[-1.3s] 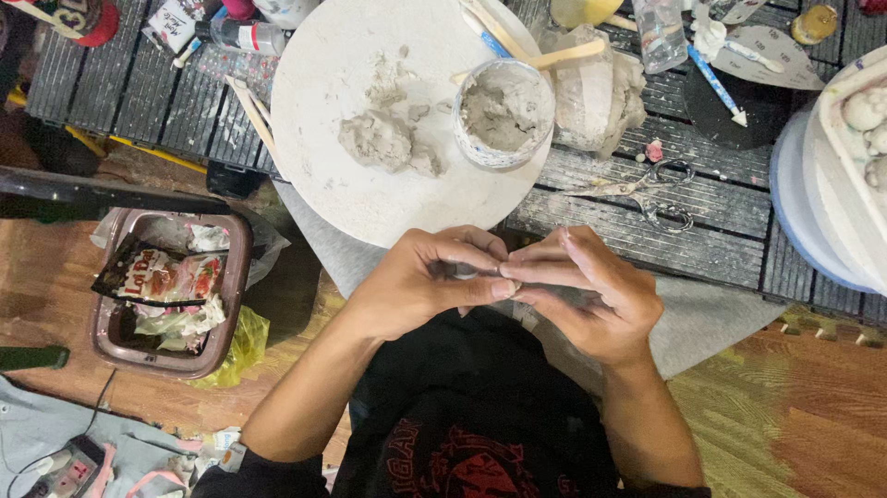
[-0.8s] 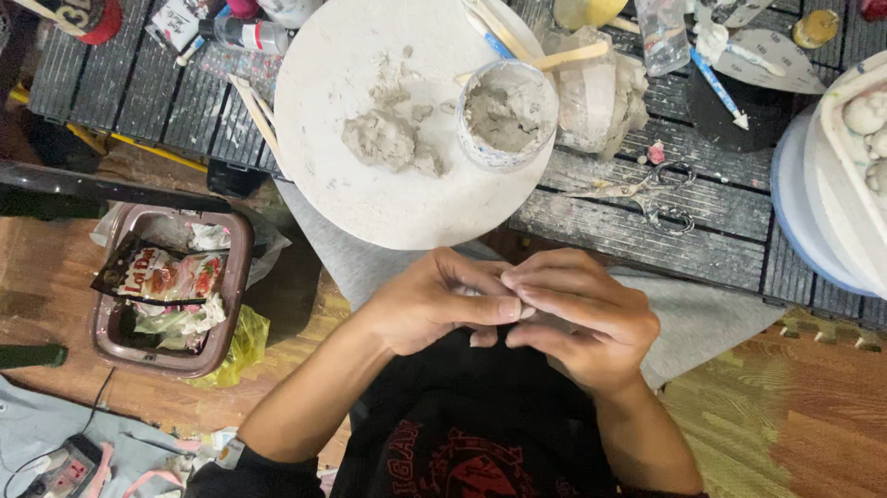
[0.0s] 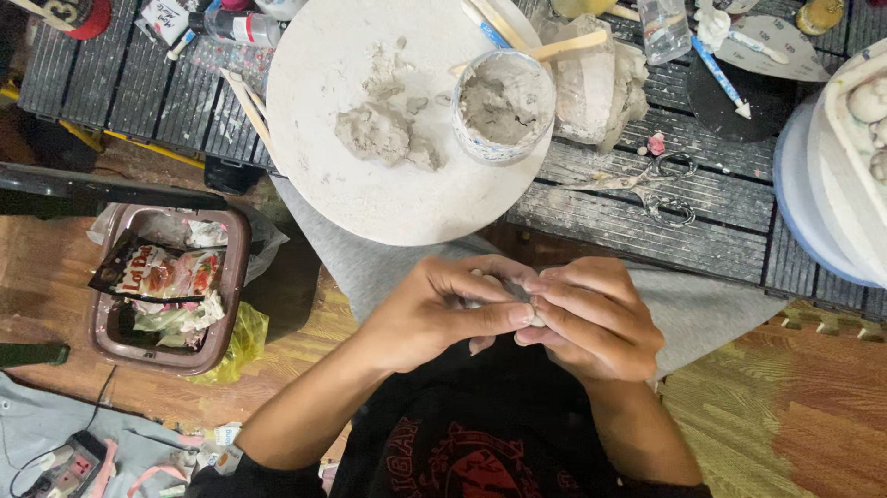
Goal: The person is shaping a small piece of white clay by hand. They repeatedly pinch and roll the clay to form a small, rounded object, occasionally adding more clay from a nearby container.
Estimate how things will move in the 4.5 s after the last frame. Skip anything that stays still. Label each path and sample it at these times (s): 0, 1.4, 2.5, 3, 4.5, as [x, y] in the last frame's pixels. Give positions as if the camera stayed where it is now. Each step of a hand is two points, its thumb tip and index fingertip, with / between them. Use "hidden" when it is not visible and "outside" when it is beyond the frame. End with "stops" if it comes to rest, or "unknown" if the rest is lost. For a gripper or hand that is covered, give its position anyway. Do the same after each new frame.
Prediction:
small rounded white clay figure: [521, 307] [530, 313] [483, 330] [509, 335] [516, 391]
tiny white clay pellet: hidden [548, 320] [567, 342] [537, 353] [539, 374]
left hand: [516, 313]/[532, 315] [528, 315]/[543, 316] [503, 369]/[509, 295] [513, 369]/[529, 318] [519, 426]/[531, 357]
right hand: [513, 335]/[532, 305] [541, 328]/[541, 303] [554, 345]/[568, 324] [530, 369]/[554, 346] [540, 383]/[552, 362]

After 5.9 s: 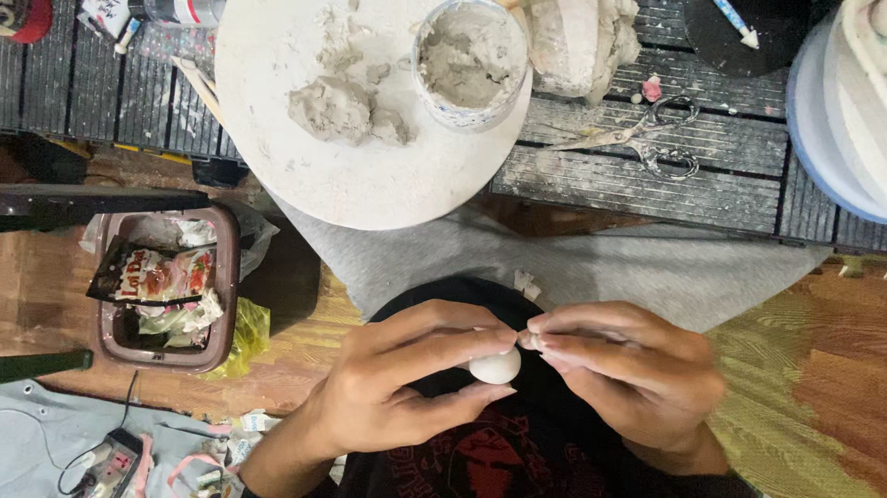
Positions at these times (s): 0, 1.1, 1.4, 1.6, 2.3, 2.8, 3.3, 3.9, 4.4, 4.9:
small rounded white clay figure: [495, 365] [501, 379] [501, 382] [498, 379] [506, 381] [514, 393] [511, 383] [523, 386] [513, 350] [528, 370]
tiny white clay pellet: [535, 342] [526, 364] [527, 368] [521, 362] [529, 364] [540, 376] [533, 370] hidden hidden hidden
left hand: [502, 393]/[505, 335] [501, 402]/[509, 356] [501, 404]/[513, 358] [506, 410]/[504, 348] [510, 416]/[515, 347] [513, 429]/[523, 369] [508, 404]/[513, 360] [500, 401]/[515, 363] [504, 388]/[499, 327] [514, 404]/[505, 344]
right hand: [549, 349]/[553, 333] [536, 376]/[541, 352] [534, 379]/[541, 348] [529, 371]/[530, 349] [542, 375]/[540, 359] [558, 384]/[555, 361] [551, 381]/[543, 359] [532, 414]/[538, 372] [534, 382]/[537, 340] [532, 398]/[550, 371]

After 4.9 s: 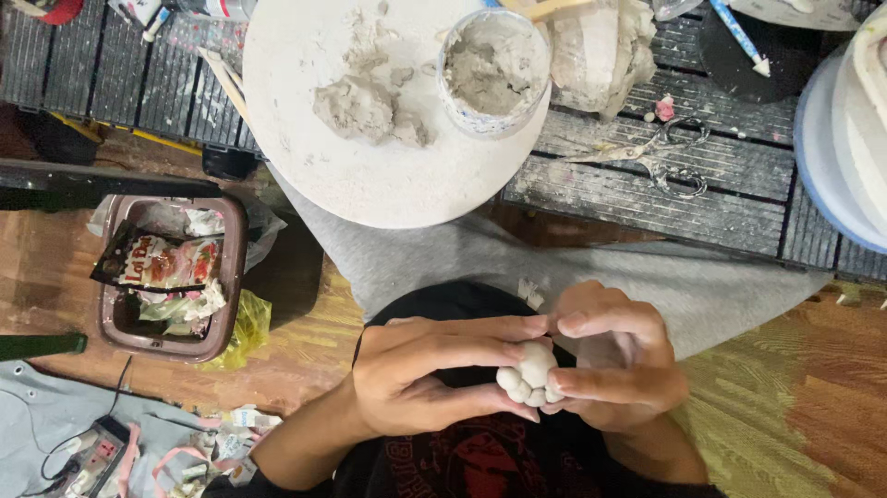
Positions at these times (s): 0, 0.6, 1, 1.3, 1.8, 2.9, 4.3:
small rounded white clay figure: [531, 375] [528, 383] [530, 371] [523, 326] [517, 317] [516, 365] [519, 317]
left hand: [515, 407]/[510, 347] [512, 403]/[514, 356] [514, 393]/[517, 338] [503, 351]/[507, 272] [505, 340]/[539, 293] [515, 405]/[529, 339] [497, 364]/[504, 272]
right hand: [532, 403]/[552, 377] [531, 413]/[550, 395] [527, 397]/[550, 383] [545, 358]/[547, 314] [564, 337]/[562, 299] [521, 384]/[555, 346] [509, 338]/[541, 296]

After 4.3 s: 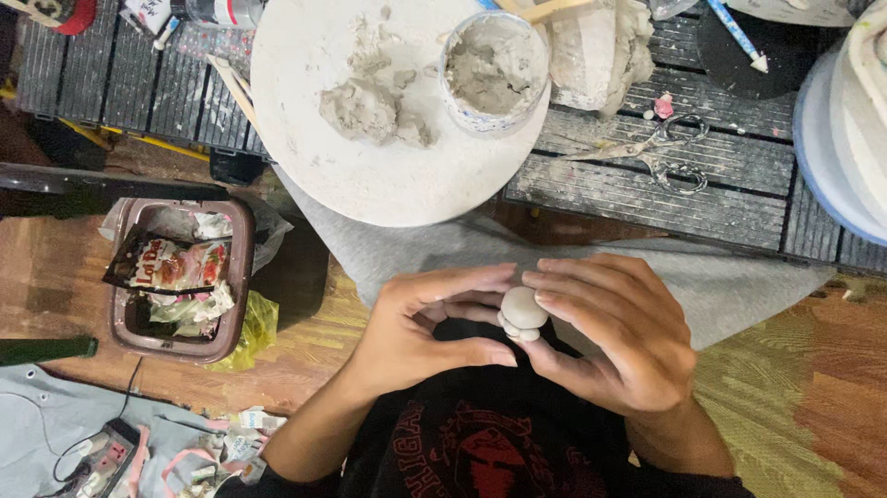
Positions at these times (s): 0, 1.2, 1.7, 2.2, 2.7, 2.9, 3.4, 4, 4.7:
small rounded white clay figure: [523, 313] [521, 313] [526, 340] [537, 378] [527, 343] [523, 342] [521, 343] [530, 360] [534, 347]
left hand: [501, 359]/[507, 268] [513, 340]/[519, 292] [528, 385]/[525, 311] [537, 400]/[534, 353] [534, 394]/[530, 316] [531, 376]/[531, 323] [527, 372]/[525, 320] [530, 383]/[511, 341] [533, 372]/[519, 343]
right hand: [513, 333]/[544, 291] [534, 345]/[558, 264] [542, 372]/[551, 303] [556, 411]/[553, 366] [548, 368]/[545, 326] [546, 362]/[545, 320] [551, 374]/[545, 320] [553, 386]/[542, 329] [546, 354]/[538, 311]

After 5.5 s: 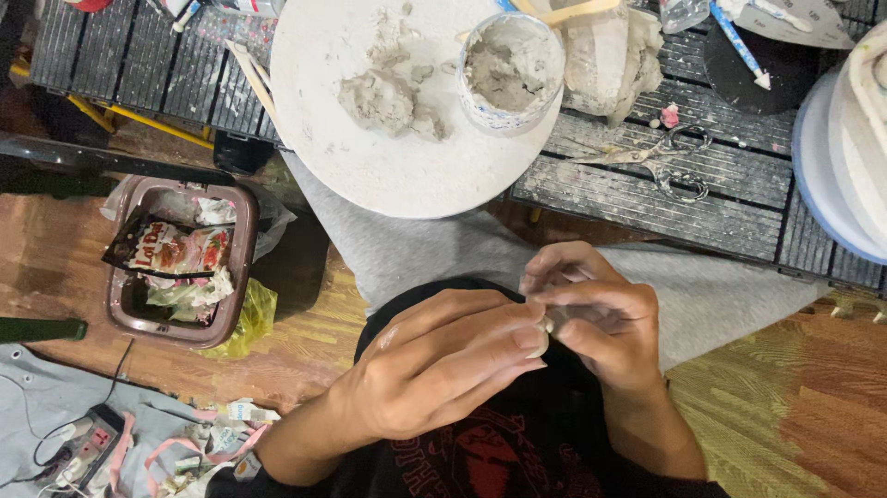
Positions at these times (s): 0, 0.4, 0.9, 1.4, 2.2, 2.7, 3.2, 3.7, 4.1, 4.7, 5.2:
small rounded white clay figure: [539, 332] [532, 338] [533, 335] [529, 337] [517, 341] [519, 354] [543, 338] [537, 358] [536, 332] [531, 323] [530, 324]
left hand: [535, 369]/[532, 328] [546, 378]/[519, 337] [542, 373]/[520, 311] [507, 349]/[515, 325] [515, 372]/[522, 307] [512, 381]/[512, 326] [538, 373]/[542, 313] [511, 379]/[531, 331] [516, 363]/[531, 316] [512, 356]/[522, 304] [522, 349]/[514, 284]
right hand: [558, 330]/[541, 307] [560, 324]/[538, 308] [554, 358]/[532, 284] [547, 365]/[534, 291] [519, 398]/[533, 280] [517, 401]/[525, 325] [552, 370]/[546, 302] [550, 397]/[549, 326] [548, 357]/[543, 293] [544, 352]/[537, 285] [547, 364]/[536, 303]

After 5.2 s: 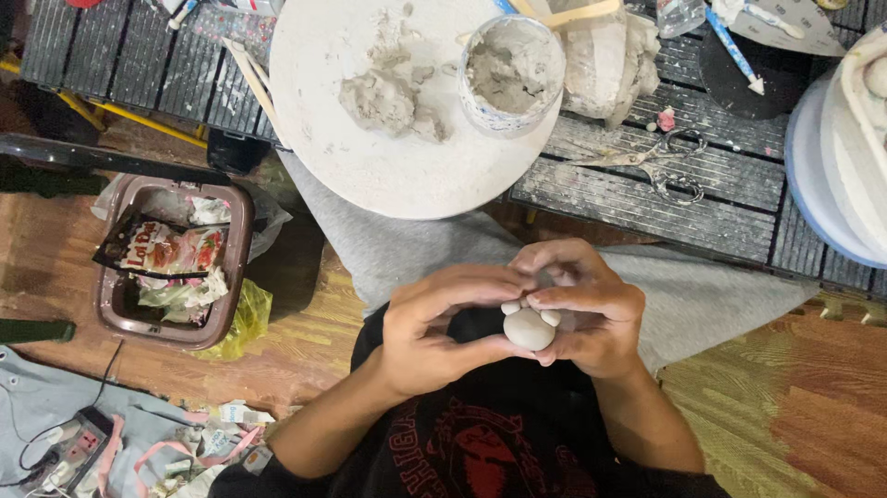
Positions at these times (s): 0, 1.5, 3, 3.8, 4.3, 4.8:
small rounded white clay figure: [529, 325] [449, 262] [475, 255] [486, 261] [494, 278] [490, 273]
left hand: [521, 350]/[514, 285] [454, 286]/[444, 231] [471, 278]/[473, 222] [479, 286]/[484, 229] [494, 298]/[492, 258] [491, 296]/[486, 250]
right hand: [546, 365]/[535, 304] [445, 151]/[453, 129] [564, 165]/[583, 145] [601, 158]/[609, 141] [585, 177]/[567, 170] [553, 207]/[555, 188]

